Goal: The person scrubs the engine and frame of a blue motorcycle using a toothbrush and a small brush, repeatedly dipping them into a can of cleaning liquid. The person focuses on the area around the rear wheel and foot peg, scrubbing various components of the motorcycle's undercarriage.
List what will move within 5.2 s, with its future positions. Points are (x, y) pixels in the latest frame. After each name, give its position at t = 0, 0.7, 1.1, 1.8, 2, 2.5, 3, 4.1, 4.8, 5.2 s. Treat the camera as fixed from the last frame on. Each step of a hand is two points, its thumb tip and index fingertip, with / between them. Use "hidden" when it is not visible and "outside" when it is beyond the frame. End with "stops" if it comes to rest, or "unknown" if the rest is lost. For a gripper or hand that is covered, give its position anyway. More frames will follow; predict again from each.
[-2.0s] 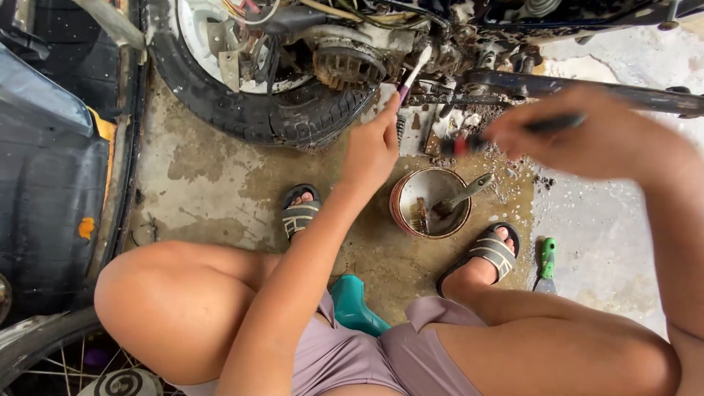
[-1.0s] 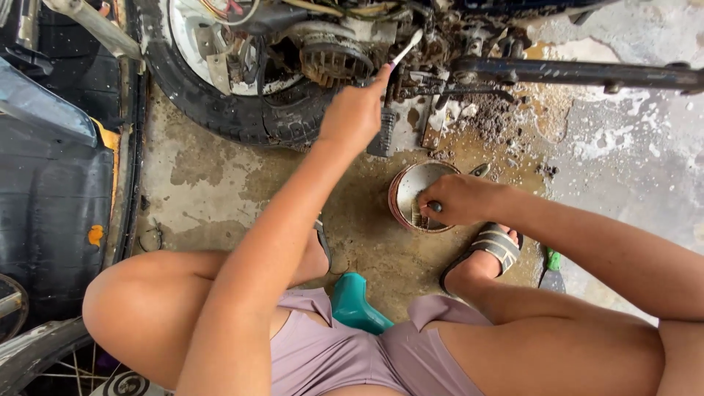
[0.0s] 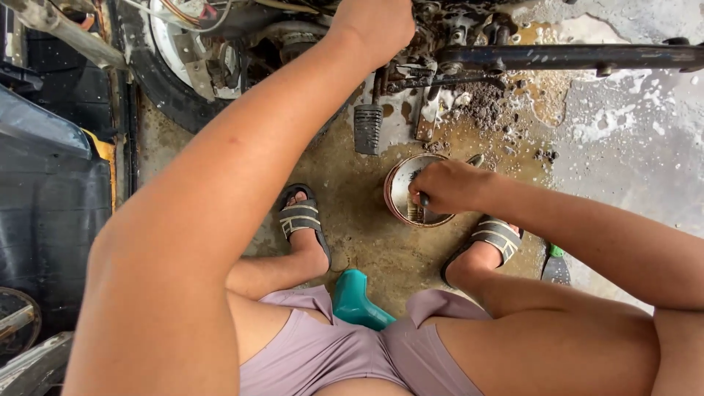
purple and white toothbrush: hidden hidden (376, 65) (256, 68) (254, 63) (262, 61) (268, 70) (279, 63) (288, 79) (292, 81)
small black brush with red collar: (424, 202) (422, 196) (430, 201) (439, 83) (388, 100) (405, 97) (398, 99) (391, 85) (409, 89) (415, 94)
left hand: (361, 41)/(363, 66) (354, 20)/(358, 33) (353, 85)/(374, 69) (227, 106)/(244, 64) (221, 103)/(246, 65) (224, 103)/(250, 64) (229, 120)/(254, 87) (254, 111)/(278, 86) (258, 100)/(282, 73) (264, 97)/(287, 70)
right hand: (415, 202)/(421, 202) (412, 194)/(418, 197) (426, 207)/(426, 204) (429, 92)/(419, 86) (387, 143)/(385, 90) (410, 116)/(415, 104) (406, 122)/(408, 105) (398, 108)/(402, 92) (415, 112)/(420, 95) (418, 117)/(423, 103)

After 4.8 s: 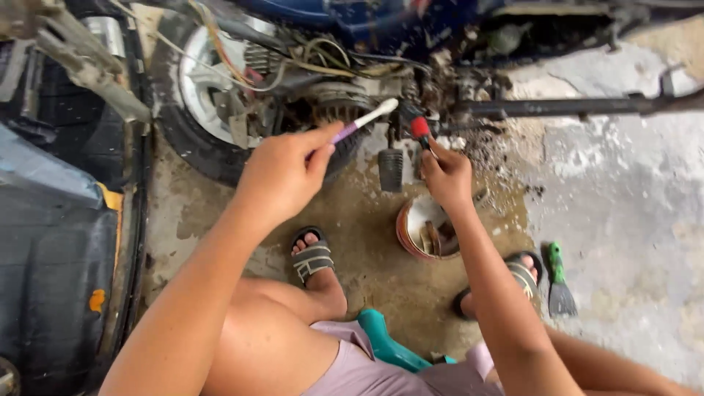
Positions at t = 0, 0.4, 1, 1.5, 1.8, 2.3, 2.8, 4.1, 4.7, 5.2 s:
purple and white toothbrush: (352, 128) (355, 129) (365, 126) (370, 124) (374, 126) (360, 127) (352, 131) (349, 130) (340, 133) (331, 121)
small black brush with red collar: (422, 135) (428, 140) (418, 149) (415, 131) (419, 122) (417, 124) (428, 123) (431, 130) (436, 217) (435, 139)
left hand: (328, 145)/(345, 123) (332, 142)/(349, 120) (335, 149)/(355, 125) (340, 144)/(358, 125) (348, 142)/(363, 124) (332, 147)/(350, 125) (325, 149)/(343, 129) (327, 147)/(339, 125) (320, 148)/(329, 129) (313, 138)/(319, 115)
right hand: (430, 154)/(432, 140) (432, 158)/(434, 147) (432, 163)/(423, 155) (423, 148)/(419, 144) (432, 138)/(445, 152) (431, 135)/(421, 129) (447, 140)/(437, 138) (445, 154)/(431, 140) (456, 235)/(463, 230) (447, 153)/(432, 139)

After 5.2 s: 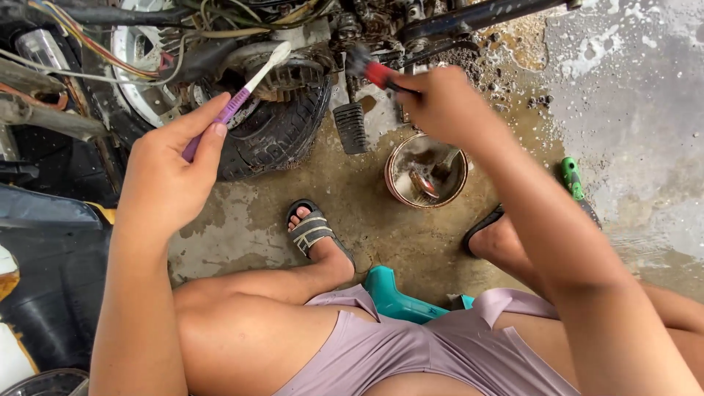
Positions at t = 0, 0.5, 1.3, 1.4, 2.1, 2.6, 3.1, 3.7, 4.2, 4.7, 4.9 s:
purple and white toothbrush: (238, 101) (237, 107) (229, 120) (224, 129) (222, 125) (209, 135) (220, 121) (239, 132) (242, 122) (242, 127) (242, 135)
small black brush with red collar: (387, 81) (361, 72) (358, 73) (353, 99) (363, 66) (350, 78) (356, 70) (364, 71) (358, 64) (349, 77) (359, 91)
left hand: (218, 129)/(225, 98) (219, 137)/(225, 107) (208, 152)/(223, 117) (203, 155)/(219, 120) (199, 167)/(215, 129) (192, 182)/(208, 147) (209, 176)/(228, 140) (219, 161)/(236, 129) stops
right hand: (404, 95)/(385, 82) (376, 84)/(368, 86) (372, 93)/(366, 74) (368, 109)/(361, 99) (377, 89)/(374, 71) (368, 101)/(361, 81) (372, 90)/(366, 74) (382, 88)/(379, 68) (374, 85)/(367, 66) (363, 102)/(355, 85) (376, 115)/(369, 100)

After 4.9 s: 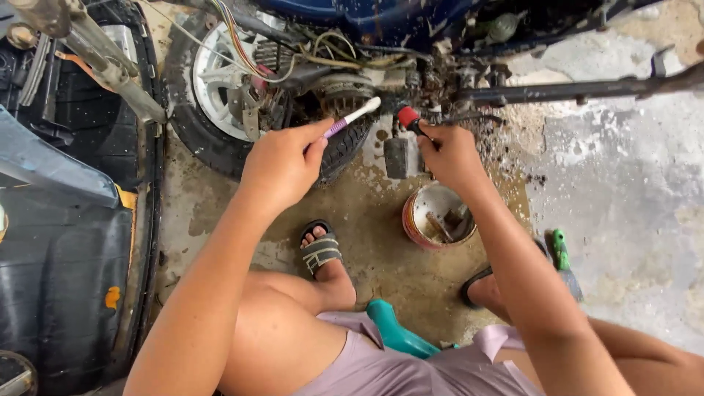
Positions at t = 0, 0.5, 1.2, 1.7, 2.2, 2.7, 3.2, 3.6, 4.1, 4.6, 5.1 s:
purple and white toothbrush: (340, 124) (342, 119) (348, 114) (335, 116) (335, 116) (325, 109) (301, 107) (305, 107) (317, 106) (314, 103) (310, 91)
small black brush with red collar: (415, 123) (424, 113) (418, 105) (420, 104) (414, 122) (406, 118) (373, 106) (395, 106) (378, 103) (403, 113) (373, 96)
left hand: (318, 136)/(332, 117) (318, 136)/(330, 121) (324, 133)/(338, 113) (312, 131)/(324, 113) (314, 133)/(327, 114) (306, 127)/(320, 106) (283, 131)/(299, 108) (285, 128)/(301, 103) (296, 119)/(308, 97) (291, 119)/(302, 97) (292, 112)/(302, 93)
right hand: (425, 144)/(420, 133) (430, 130)/(427, 116) (426, 125)/(423, 113) (429, 124)/(427, 112) (424, 140)/(419, 127) (416, 136)/(413, 124) (387, 123)/(383, 111) (406, 122)/(401, 109) (388, 117)/(392, 103) (405, 122)/(403, 111) (388, 117)/(386, 103)

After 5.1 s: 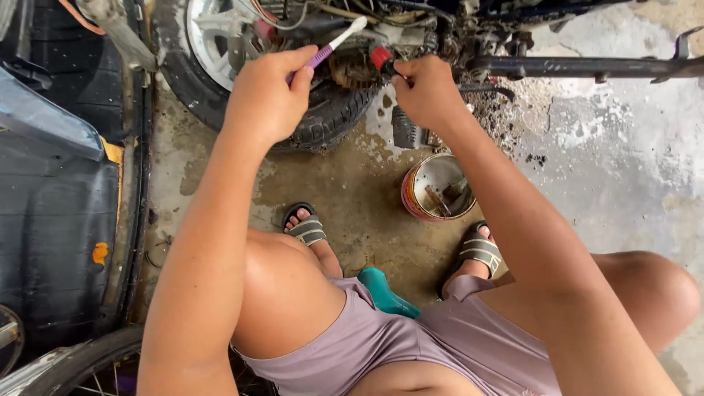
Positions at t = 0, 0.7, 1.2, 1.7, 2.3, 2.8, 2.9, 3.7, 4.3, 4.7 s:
purple and white toothbrush: (327, 51) (298, 59) (296, 83) (295, 81) (302, 84) (298, 77) (303, 84) (315, 78) (302, 77) (284, 68)
small black brush with red collar: (388, 65) (398, 70) (404, 81) (408, 77) (411, 82) (424, 94) (420, 91) (423, 76) (390, 45) (389, 45)
left hand: (307, 73)/(317, 53) (275, 85)/(287, 59) (271, 99)/(285, 75) (274, 103)/(293, 80) (284, 102)/(301, 83) (280, 103)/(295, 83) (283, 102)/(299, 82) (292, 94)/(303, 77) (284, 99)/(298, 75) (267, 94)/(282, 71)
right hand: (403, 88)/(400, 74) (408, 86)/(411, 76) (408, 85)/(404, 83) (418, 95)/(415, 85) (425, 100)/(422, 90) (433, 104)/(430, 103) (427, 103)/(425, 94) (427, 90)/(426, 82) (402, 68)/(398, 55) (403, 56)/(398, 43)

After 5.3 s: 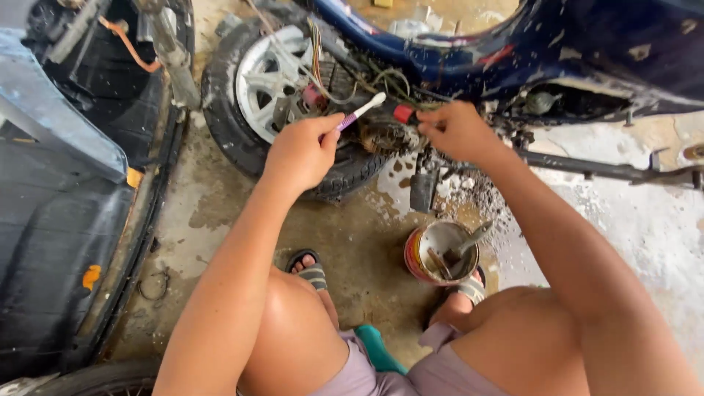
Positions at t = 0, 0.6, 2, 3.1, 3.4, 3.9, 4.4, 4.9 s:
purple and white toothbrush: (352, 118) (324, 82) (385, 46) (332, 41) (332, 51) (413, 106) (403, 108) (411, 99)
small black brush with red collar: (412, 117) (466, 120) (453, 118) (450, 121) (449, 120) (451, 121) stops
left hand: (338, 139)/(350, 124) (357, 113)/(334, 126) (379, 63)/(367, 78) (353, 59)/(342, 69) (340, 76)/(331, 95) (379, 98)/(386, 100) (362, 95)/(375, 95) (368, 88)/(372, 94)
right hand: (430, 129)/(421, 118) (478, 131)/(471, 123) (459, 124)/(452, 122) (468, 125)/(459, 120) (467, 126)/(459, 120) (465, 131)/(459, 124) (471, 136)/(464, 128) (464, 129)/(455, 124)

